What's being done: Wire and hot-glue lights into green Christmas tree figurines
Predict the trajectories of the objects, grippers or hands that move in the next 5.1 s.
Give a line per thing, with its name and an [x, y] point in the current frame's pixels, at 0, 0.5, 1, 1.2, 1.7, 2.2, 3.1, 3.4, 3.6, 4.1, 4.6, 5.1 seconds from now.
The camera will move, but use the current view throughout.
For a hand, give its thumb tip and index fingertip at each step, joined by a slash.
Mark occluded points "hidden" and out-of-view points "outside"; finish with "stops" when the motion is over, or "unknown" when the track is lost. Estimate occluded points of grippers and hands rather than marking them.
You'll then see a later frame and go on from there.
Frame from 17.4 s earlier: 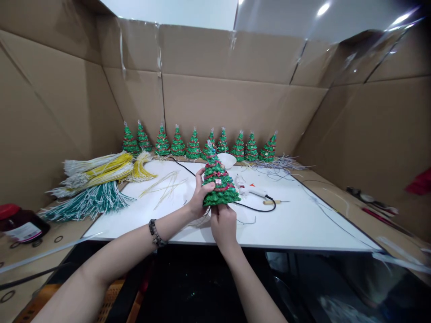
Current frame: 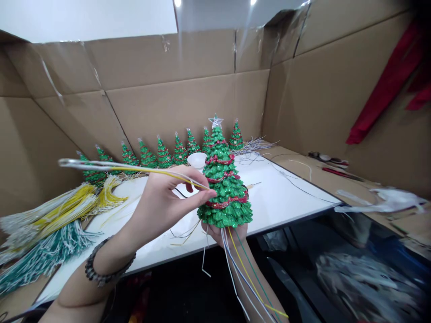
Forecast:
green Christmas tree figurine with star: hidden hidden [168, 213] [161, 210] [164, 207] [173, 210] [158, 206] [161, 209] [158, 205] [166, 205] [147, 198] [143, 196]
yellow and white LED wire: [133, 169] [129, 176] [112, 265] [87, 289] [106, 286] [164, 204] hidden hidden hidden hidden hidden hidden
white hot glue gun: hidden hidden [223, 185] [223, 185] [223, 185] [223, 185] [223, 185] [223, 185] [223, 185] [220, 176] [218, 212] [194, 225]
left hand: [214, 190]/[207, 193] [196, 194]/[194, 195] [163, 226]/[154, 189] [155, 222]/[142, 189] [165, 214]/[148, 189] [182, 227]/[157, 188] [172, 218]/[142, 184] [177, 222]/[146, 186] [178, 220]/[142, 187] [158, 209]/[160, 189] [174, 213]/[130, 187] [175, 213]/[127, 185]

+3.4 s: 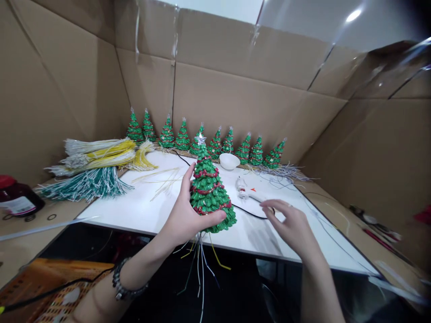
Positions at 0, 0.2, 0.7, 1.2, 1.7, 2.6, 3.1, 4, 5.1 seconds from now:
green Christmas tree figurine with star: [208, 192] [206, 187] [210, 190] [194, 175] [193, 172] [195, 172] [195, 172] [195, 172] [234, 154]
white hot glue gun: [250, 194] [250, 194] [251, 184] [281, 224] [244, 222] [247, 223] [248, 223] [250, 224] hidden
left hand: [226, 212]/[196, 164] [225, 210]/[193, 164] [213, 192]/[202, 172] [217, 201]/[181, 158] [218, 202]/[181, 156] [219, 204]/[183, 157] [220, 202]/[184, 156] [219, 203]/[183, 156] [246, 170]/[219, 138]
right hand: [265, 210]/[258, 210] [260, 202]/[251, 190] [253, 188]/[252, 185] [260, 217]/[263, 226] [244, 227]/[248, 234] [247, 227]/[252, 234] [248, 226]/[252, 235] [250, 226]/[254, 238] [256, 190]/[249, 185]

